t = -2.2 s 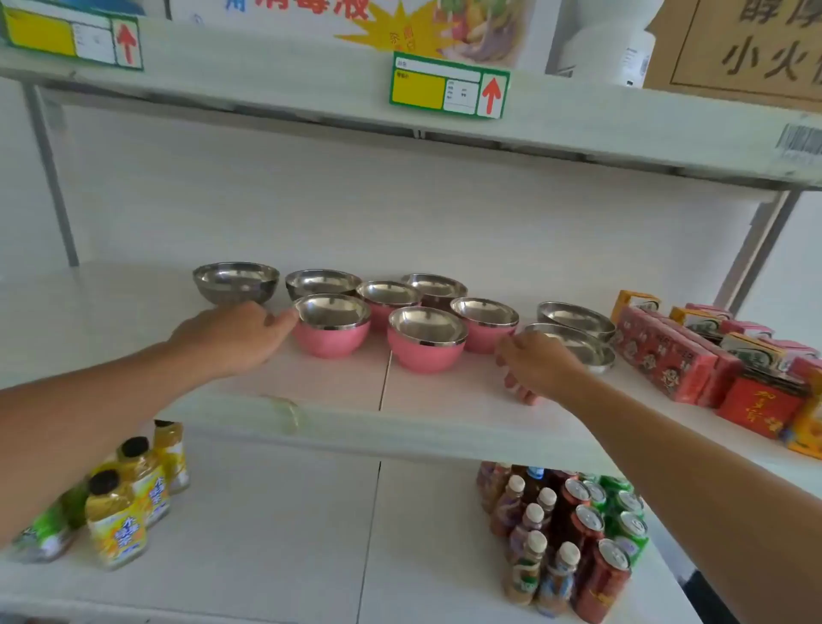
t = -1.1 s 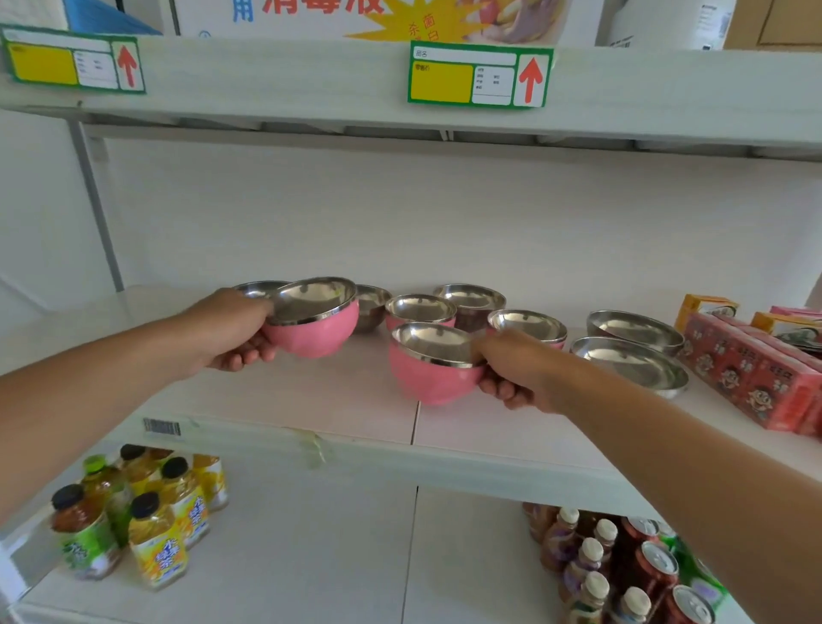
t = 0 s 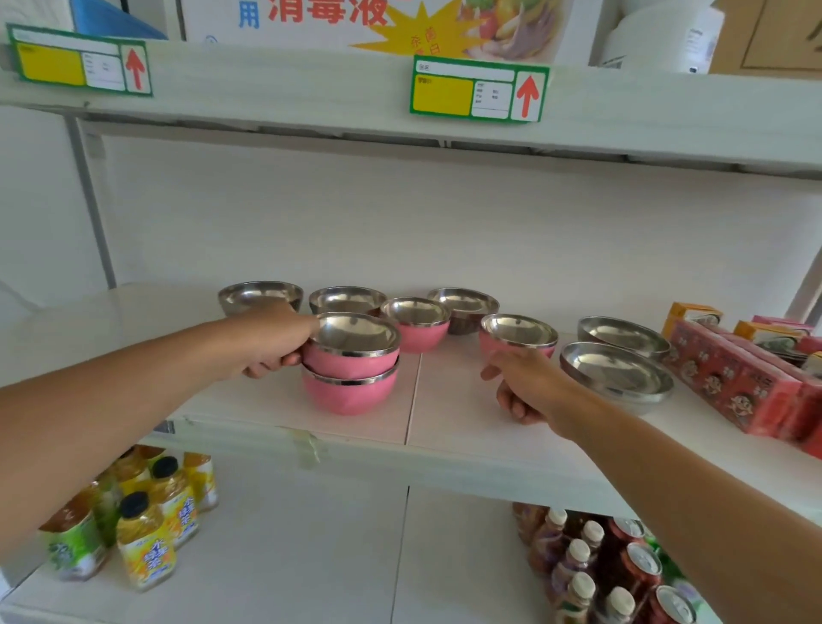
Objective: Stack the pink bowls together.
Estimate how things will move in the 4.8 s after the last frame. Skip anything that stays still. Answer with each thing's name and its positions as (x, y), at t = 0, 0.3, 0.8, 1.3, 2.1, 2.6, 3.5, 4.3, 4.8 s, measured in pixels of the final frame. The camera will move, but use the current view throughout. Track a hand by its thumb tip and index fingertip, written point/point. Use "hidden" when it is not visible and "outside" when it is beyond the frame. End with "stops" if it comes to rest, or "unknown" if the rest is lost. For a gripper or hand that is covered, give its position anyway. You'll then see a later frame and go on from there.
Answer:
pink bowl with steel rim: (351, 346) (297, 340) stops
pink bowl with steel rim: (416, 323) (416, 323) (416, 323) (416, 323) (416, 323) (416, 323) (421, 304) (274, 294) (297, 304)
pink bowl with steel rim: (518, 336) (518, 336) (518, 336) (518, 336) (518, 336) (518, 336) (512, 319) (426, 313) (393, 268)
left hand: (318, 333)/(298, 351) (320, 297)/(302, 344) (253, 360)/(236, 383) (388, 408)/(350, 435) (464, 367)/(447, 388) (410, 318)/(391, 342) (387, 299)/(387, 309) (217, 283)/(223, 298) (255, 295)/(249, 317)
right hand: (495, 355)/(486, 377) (498, 361)/(489, 380) (501, 386)/(506, 401) (565, 401)/(563, 410) (552, 355)/(550, 369) (552, 311)/(548, 321) (542, 306)/(530, 311) (460, 306)/(446, 307) (437, 266)/(423, 271)

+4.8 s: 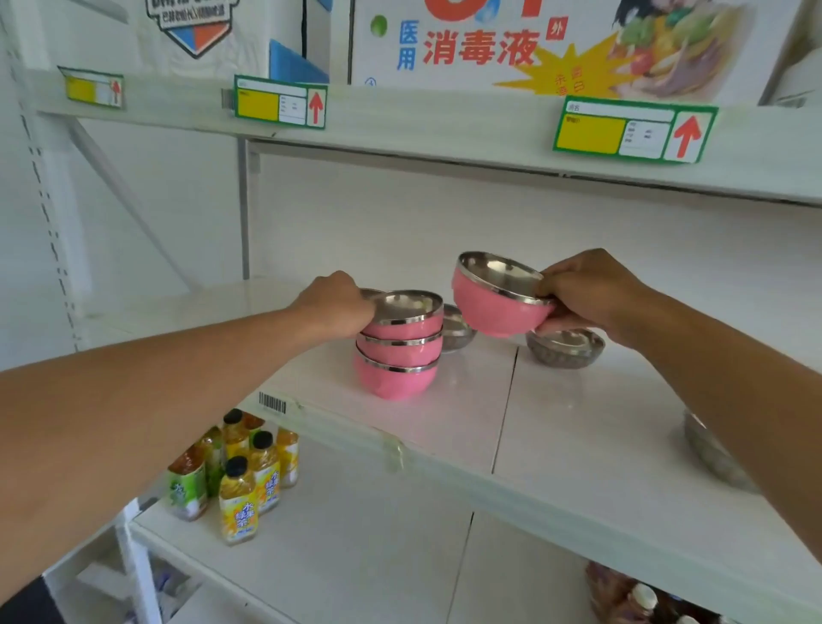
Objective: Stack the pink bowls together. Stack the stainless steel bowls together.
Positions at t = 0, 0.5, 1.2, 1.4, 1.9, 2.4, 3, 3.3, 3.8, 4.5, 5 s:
pink bowl with steel rim: (501, 295) (401, 284) (404, 293) stops
stainless steel bowl: (565, 346) (565, 346) (565, 346) (565, 346) (565, 346) (565, 346) (565, 346) (565, 346) (570, 344) (571, 349) (550, 394)
stainless steel bowl: (717, 453) (717, 453) (717, 453) (717, 453) (717, 453) (717, 453) (717, 453) (752, 450) (759, 458) (736, 456) (710, 447)
left hand: (369, 303)/(360, 322) (298, 295)/(285, 318) (334, 371)/(325, 345) (340, 383)/(333, 362) (511, 462)/(474, 455) (784, 556)/(724, 530) (632, 442)/(614, 448) (586, 399)/(575, 404) (548, 324)/(527, 357) (558, 341)/(544, 355) (520, 378)/(517, 399)
right hand: (545, 297)/(530, 301) (443, 273)/(442, 281) (482, 372)/(489, 358) (492, 404)/(496, 383) (663, 492)/(641, 454) outside outside (803, 456)/(802, 474) (817, 467)/(785, 454) (805, 462)/(770, 453) (769, 461)/(748, 455)

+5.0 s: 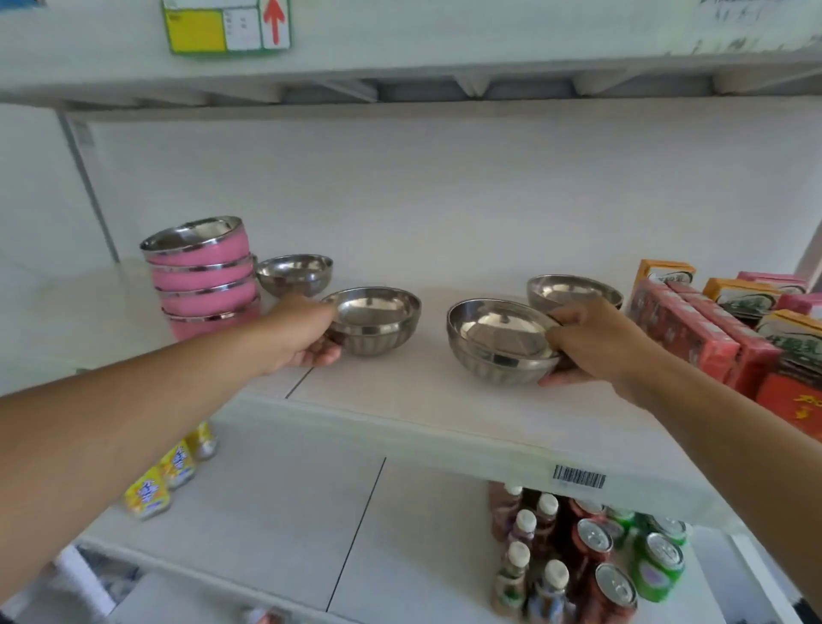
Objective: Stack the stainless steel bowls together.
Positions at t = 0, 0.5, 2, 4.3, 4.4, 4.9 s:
stainless steel bowl: (294, 275) (294, 275) (294, 275) (292, 265) (292, 266) (364, 270)
stainless steel bowl: (371, 320) (358, 342) (442, 389) stops
stainless steel bowl: (503, 341) (535, 375) (448, 340) (450, 353) stops
stainless steel bowl: (573, 292) (573, 292) (573, 292) (542, 290) (534, 287) (523, 277)
left hand: (338, 309)/(341, 330) (317, 331)/(320, 361) (300, 345)/(314, 379) (305, 270)/(307, 283) (309, 276)/(306, 285) (350, 277)/(353, 287)
right hand: (549, 343)/(529, 342) (584, 386)/(563, 381) (511, 322)/(506, 341) (579, 293)/(573, 308) (572, 290)/(564, 303) (565, 278)/(553, 288)

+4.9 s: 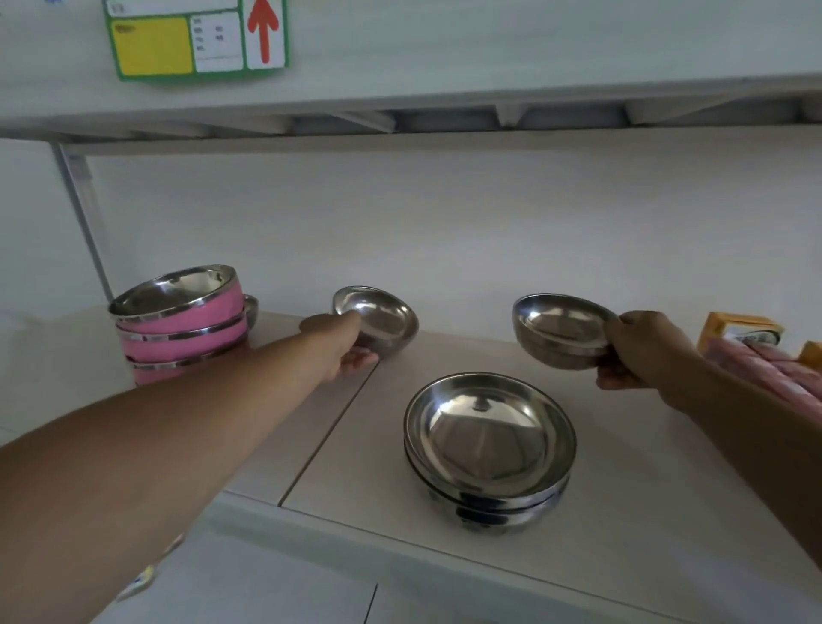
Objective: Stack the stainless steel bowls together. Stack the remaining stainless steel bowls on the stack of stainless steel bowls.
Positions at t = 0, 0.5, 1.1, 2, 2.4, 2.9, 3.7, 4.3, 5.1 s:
stainless steel bowl: (378, 320) (411, 313) (397, 300) (489, 359) (484, 403) (490, 411) stops
stainless steel bowl: (565, 331) (567, 335) (595, 310) (714, 353) (629, 353) (508, 359) (499, 367) stops
left hand: (360, 327)/(364, 338) (366, 331)/(383, 346) (339, 314)/(356, 335) (408, 371)/(430, 401) (419, 369)/(408, 437) (332, 363)/(332, 431) (307, 543)/(307, 490) outside outside
right hand: (618, 333)/(601, 344) (625, 336)/(605, 350) (665, 308)/(647, 332) outside/(805, 407) (745, 361)/(714, 398) (589, 351)/(588, 408) (637, 554)/(637, 496) outside outside

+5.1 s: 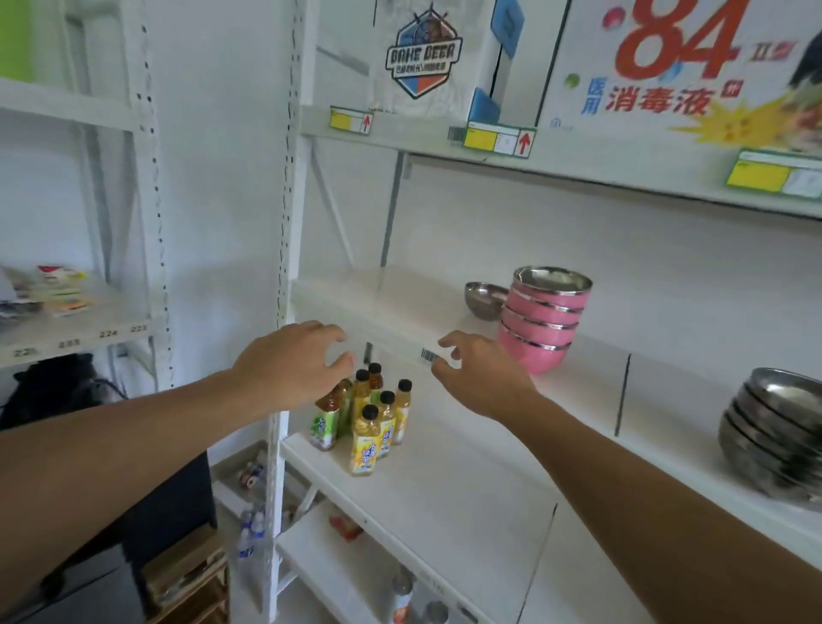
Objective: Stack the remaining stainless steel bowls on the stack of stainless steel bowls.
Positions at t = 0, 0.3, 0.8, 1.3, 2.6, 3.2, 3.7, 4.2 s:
stainless steel bowl: (485, 300) (485, 300) (485, 300) (485, 300) (474, 348) (541, 398) (765, 367) outside
left hand: (355, 350)/(345, 332) (381, 317)/(373, 305) (437, 296)/(428, 290) (479, 276)/(459, 292) (456, 327)/(434, 347) (500, 383)/(495, 400) (718, 346)/(712, 356) (789, 347)/(770, 378)
right hand: (432, 358)/(439, 341) (434, 332)/(442, 319) (486, 328)/(492, 315) (515, 324)/(524, 314) (588, 394)/(590, 374) (684, 491)/(683, 459) outside outside

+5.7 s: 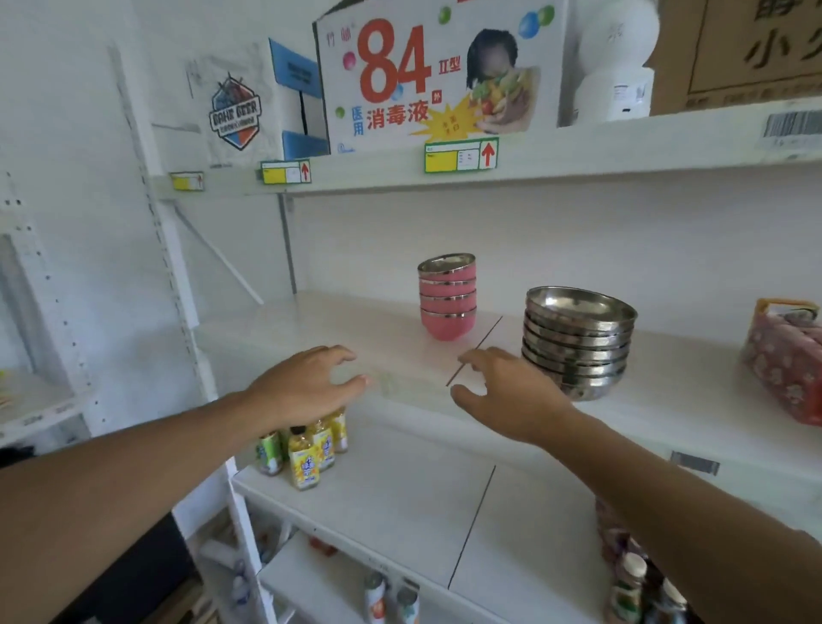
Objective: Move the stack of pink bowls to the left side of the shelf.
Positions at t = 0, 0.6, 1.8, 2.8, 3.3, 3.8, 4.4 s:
pink bowl with steel rim: (448, 305) (448, 305) (436, 303) (292, 302) stops
pink bowl with steel rim: (448, 325) (448, 325) (435, 323) (295, 323) (291, 319) (295, 317) (297, 315)
pink bowl with steel rim: (447, 288) (447, 288) (438, 287) (291, 285) (289, 285) (296, 285) (296, 285)
pink bowl with steel rim: (447, 268) (447, 268) (436, 264) (286, 260) stops
left hand: (371, 374)/(356, 353) (361, 349)/(359, 329) (422, 325)/(427, 309) (285, 328)/(289, 308) (281, 323)/(284, 305) (285, 318)/(287, 302) (279, 311)/(283, 300)
right hand: (451, 383)/(458, 350) (428, 352)/(449, 327) (434, 328)/(457, 303) (298, 331)/(317, 297) (293, 324)/(313, 295) (292, 320)/(318, 294) (306, 310)/(321, 292)

